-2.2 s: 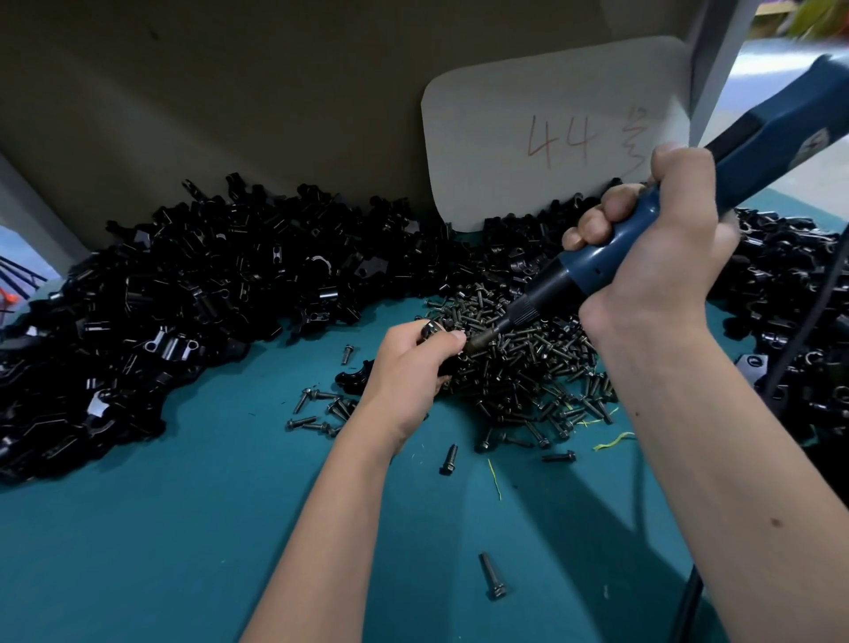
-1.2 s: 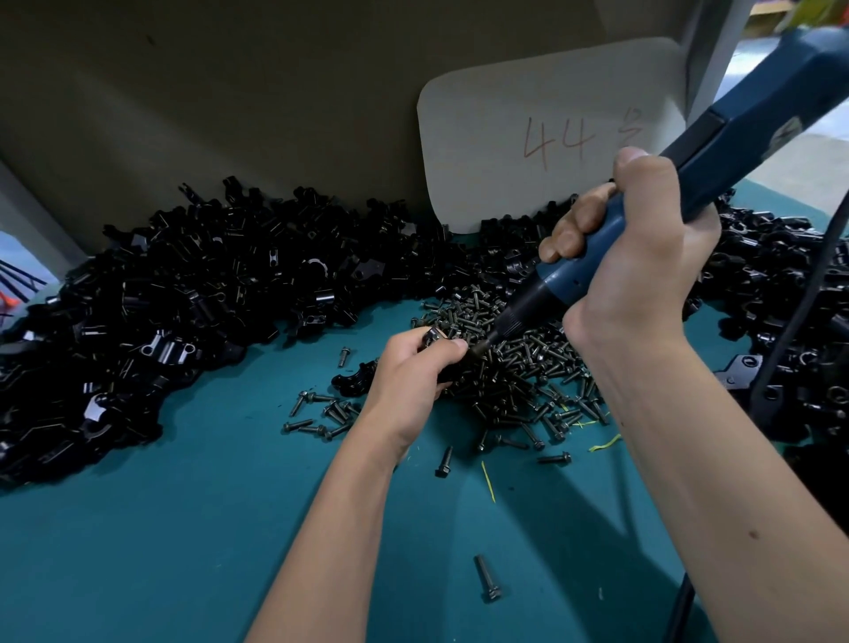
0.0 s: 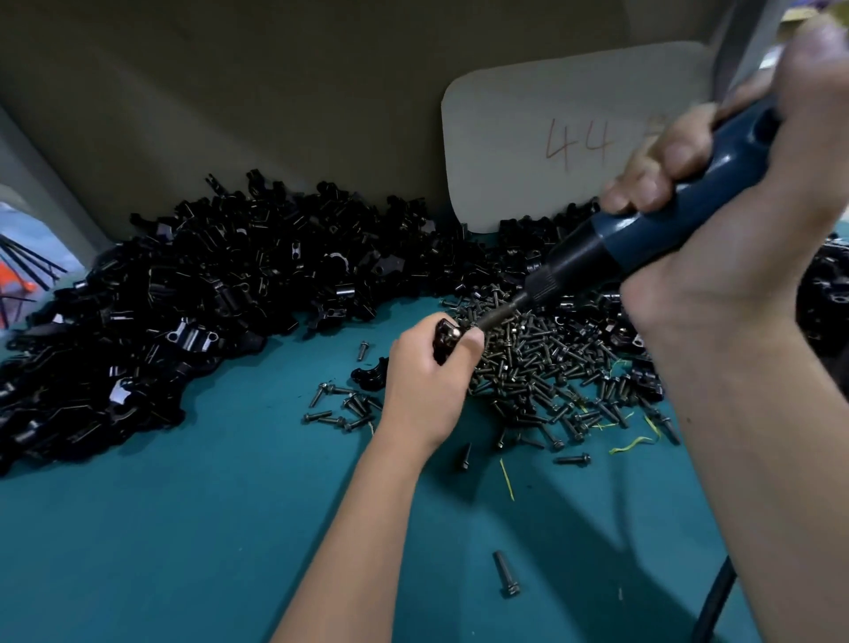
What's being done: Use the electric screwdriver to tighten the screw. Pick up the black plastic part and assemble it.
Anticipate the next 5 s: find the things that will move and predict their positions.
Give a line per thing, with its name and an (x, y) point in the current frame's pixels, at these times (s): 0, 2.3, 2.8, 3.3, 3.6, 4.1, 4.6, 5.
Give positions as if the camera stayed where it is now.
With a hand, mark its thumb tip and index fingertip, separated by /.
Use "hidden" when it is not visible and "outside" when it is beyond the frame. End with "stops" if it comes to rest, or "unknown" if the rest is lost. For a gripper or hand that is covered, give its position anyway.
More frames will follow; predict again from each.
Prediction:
blue electric screwdriver: hidden hidden hidden (626, 246) (550, 313) (541, 383) stops
black plastic clamp assembly: hidden (454, 347) (473, 354) (400, 331) (397, 332) (537, 308) outside hidden

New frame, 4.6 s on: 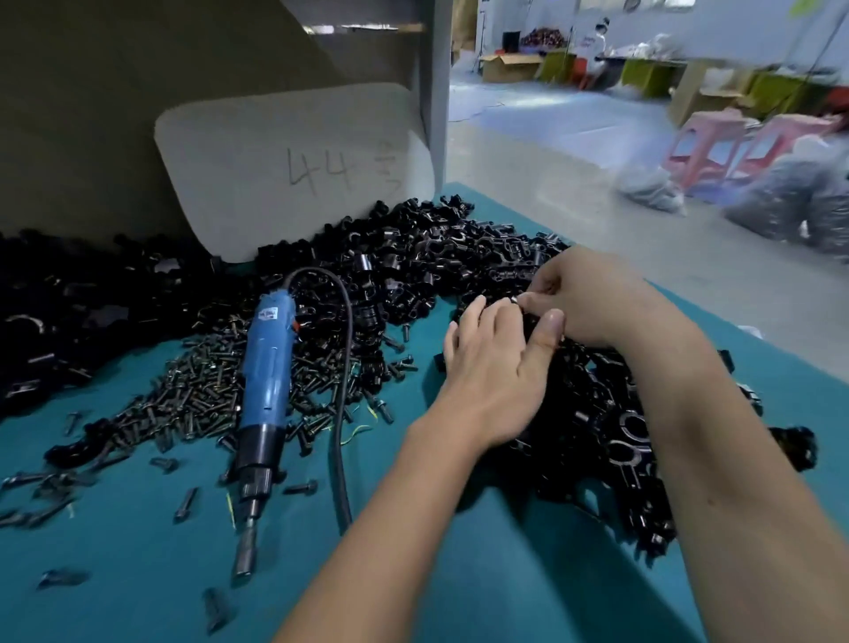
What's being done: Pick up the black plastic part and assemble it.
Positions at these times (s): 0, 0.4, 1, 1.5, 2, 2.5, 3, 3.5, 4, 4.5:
black plastic clamp cap: hidden hidden hidden hidden (153, 361) (185, 343) (202, 328) (181, 308) (165, 311) (185, 325)
black plastic clamp base: hidden hidden hidden hidden hidden (7, 385) (119, 366) (151, 395) (141, 367) (101, 376)
left hand: (560, 314)/(530, 334) (433, 295)/(444, 303) (368, 324)/(371, 303) (131, 349)/(138, 334) (37, 419)/(4, 371) (48, 346)/(30, 363) (49, 348)/(160, 337) (25, 350)/(156, 340) (136, 371)/(148, 346) (145, 366)/(133, 324)
right hand: (517, 294)/(529, 310) (481, 276)/(463, 282) (419, 303)/(420, 303) (212, 308)/(250, 299) (148, 374)/(111, 376) (164, 328)/(161, 349) (190, 319)/(167, 304) (179, 319)/(173, 290) (155, 335)/(140, 292) (174, 299)/(161, 309)

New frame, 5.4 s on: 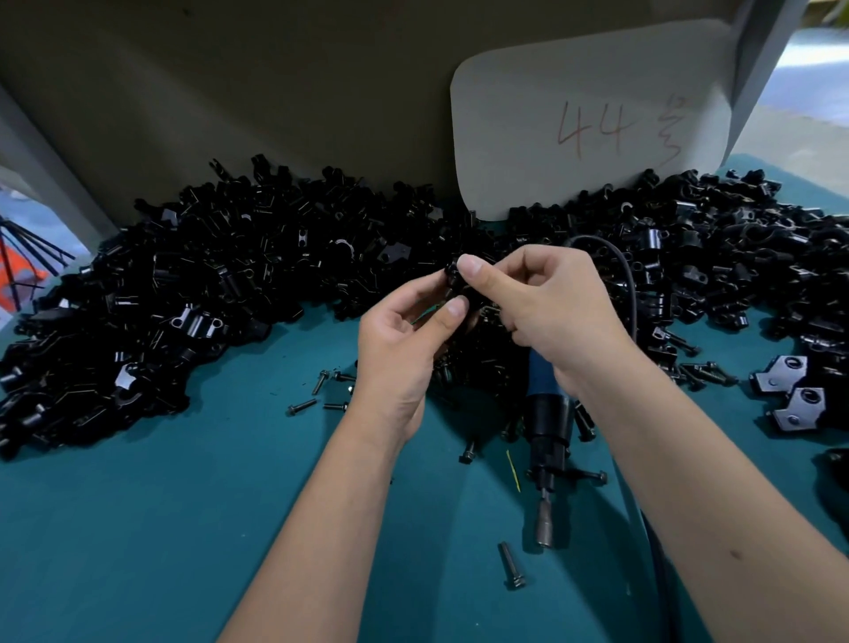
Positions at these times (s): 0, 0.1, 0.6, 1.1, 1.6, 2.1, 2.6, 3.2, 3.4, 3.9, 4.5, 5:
black plastic clamp cap: (456, 276) (455, 276) (428, 270) (397, 278) (454, 297) (454, 297) (451, 301) (394, 290) (397, 291) (439, 296) (449, 288) (450, 288)
black plastic clamp base: (451, 302) (451, 302) (428, 294) (401, 300) (453, 321) (453, 321) (445, 330) (389, 312) (392, 313) (437, 319) (443, 320) (447, 319)
dark metal screw: hidden hidden hidden hidden (459, 289) (461, 291) (429, 284) (396, 276) (386, 274) (428, 282) (434, 273) (436, 272)
dark metal screw: (376, 474) (376, 474) (376, 474) (376, 474) (376, 474) (376, 474) (376, 474) (422, 382) (438, 352) (475, 277) (465, 277) hidden
left hand: (461, 304)/(453, 274) (459, 302)/(453, 273) (419, 285)/(420, 272) (396, 285)/(392, 278) (448, 314)/(446, 298) (450, 312)/(452, 297) (442, 314)/(453, 302) (375, 285)/(394, 295) (377, 284)/(402, 296) (454, 312)/(445, 296) (459, 308)/(459, 287) (466, 306)/(464, 288)
right hand: (462, 256)/(487, 293) (460, 255)/(488, 294) (443, 265)/(468, 302) (450, 347)/(456, 354) (462, 275)/(476, 292) (466, 277)/(475, 292) (451, 290)/(459, 299) (368, 480)/(382, 456) (392, 444)/(401, 445) (470, 280)/(473, 270) (465, 269)/(454, 277) (451, 271)/(473, 286)

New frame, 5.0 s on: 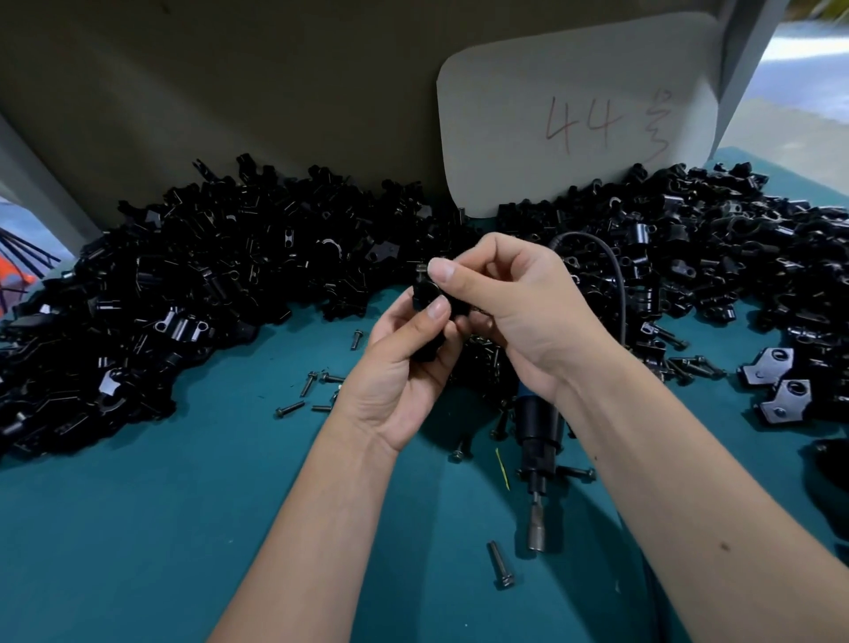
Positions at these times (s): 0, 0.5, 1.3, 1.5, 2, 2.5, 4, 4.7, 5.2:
blue electric screwdriver: (535, 390) (535, 390) (535, 390) (535, 390) (535, 390) (535, 390) (535, 390) (535, 390) (569, 280)
black plastic clamp cap: (435, 286) (427, 284) (441, 283) (442, 287) (438, 289) (441, 294) (442, 298) (441, 301) (417, 314)
black plastic clamp base: (432, 318) (424, 314) (432, 313) (436, 314) (440, 310) (443, 317) (445, 322) (426, 325) (411, 337)
left hand: (452, 305)/(449, 287) (443, 305)/(435, 288) (424, 286)/(439, 284) (430, 291)/(437, 288) (447, 306)/(435, 290) (454, 320)/(446, 299) (461, 318)/(448, 299) (427, 280)/(442, 296) (416, 298)/(423, 321)
right hand: (436, 269)/(457, 285) (439, 262)/(432, 271) (472, 240)/(441, 255) (455, 266)/(444, 266) (449, 275)/(449, 282) (447, 293)/(466, 298) (447, 286)/(473, 319) (489, 310)/(568, 277) (567, 195)/(568, 245)

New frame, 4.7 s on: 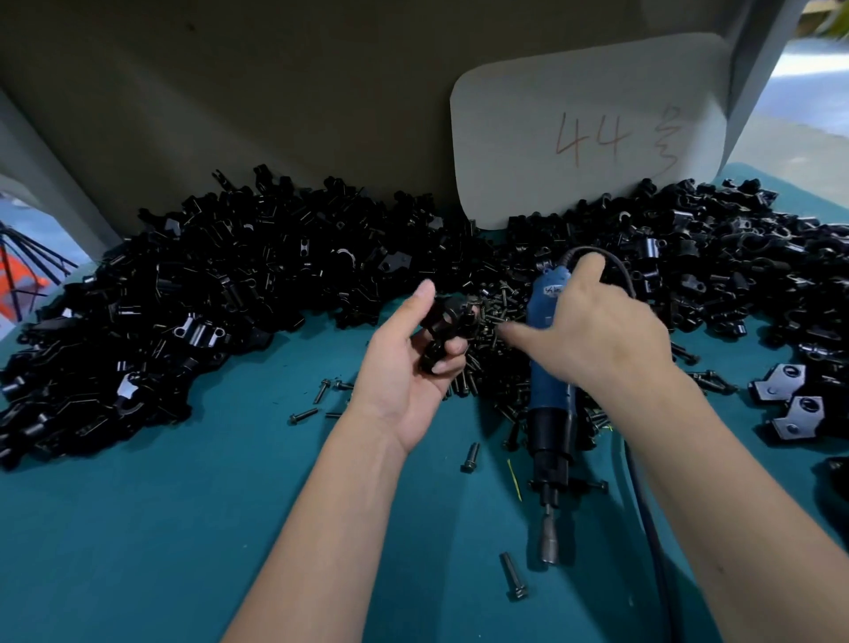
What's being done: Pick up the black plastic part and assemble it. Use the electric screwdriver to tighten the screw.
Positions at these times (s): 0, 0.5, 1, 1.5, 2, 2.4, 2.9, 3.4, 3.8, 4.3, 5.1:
blue electric screwdriver: (552, 391) (585, 295) (721, 219) (696, 220) (676, 230) (672, 232) (676, 238) (671, 239) (680, 230) hidden hidden
black plastic clamp cap: (455, 312) (431, 324) (472, 347) (476, 353) (477, 354) (476, 354) (475, 355) (475, 355) (472, 351) hidden hidden
black plastic clamp base: (440, 335) (424, 347) (478, 370) (486, 379) (487, 380) (487, 380) (485, 381) (486, 382) (487, 378) hidden hidden
left hand: (442, 291)/(456, 307) (430, 308)/(437, 331) (482, 346)/(468, 360) (487, 355)/(481, 368) (489, 354)/(480, 368) (488, 356)/(481, 365) (487, 357)/(479, 367) stops
right hand: (500, 321)/(580, 290) (581, 211)/(580, 258) (720, 116)/(737, 153) (672, 145)/(705, 158) (661, 166)/(694, 180) (659, 168)/(690, 178) (660, 173)/(688, 183) (659, 176)/(684, 188) (670, 168)/(704, 180) unknown

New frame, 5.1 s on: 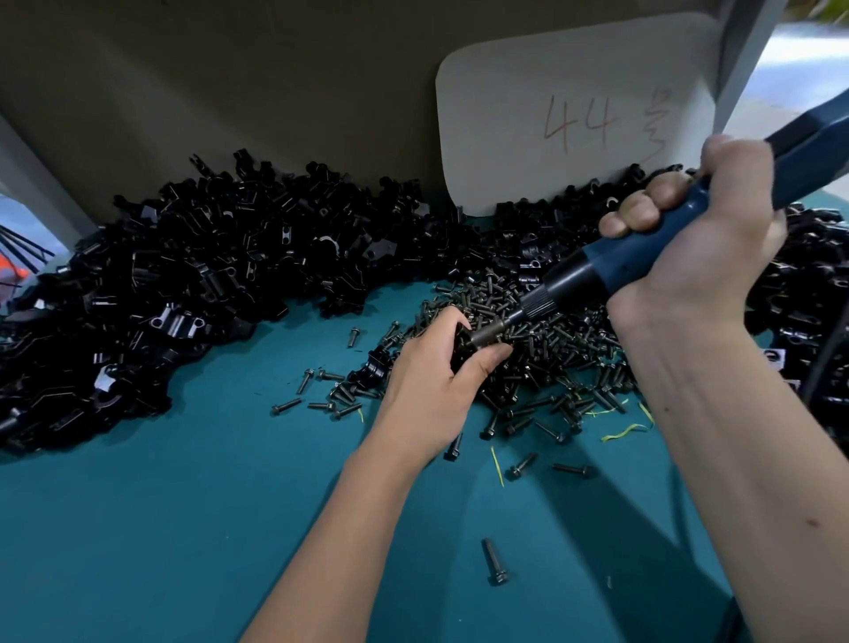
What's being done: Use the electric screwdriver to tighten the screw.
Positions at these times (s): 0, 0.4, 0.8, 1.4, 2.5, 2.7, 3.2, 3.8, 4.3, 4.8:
blue electric screwdriver: hidden (689, 230) (693, 230) (684, 234) (710, 245) (723, 236) (738, 187) (561, 282) (532, 366) (532, 366)
black plastic clamp cap: hidden (465, 341) (464, 343) (459, 342) (477, 349) (487, 348) (467, 328) (442, 304) (688, 253) outside
black plastic clamp base: hidden (462, 357) (460, 359) (456, 358) (465, 363) (470, 362) (450, 344) (426, 323) (678, 282) outside

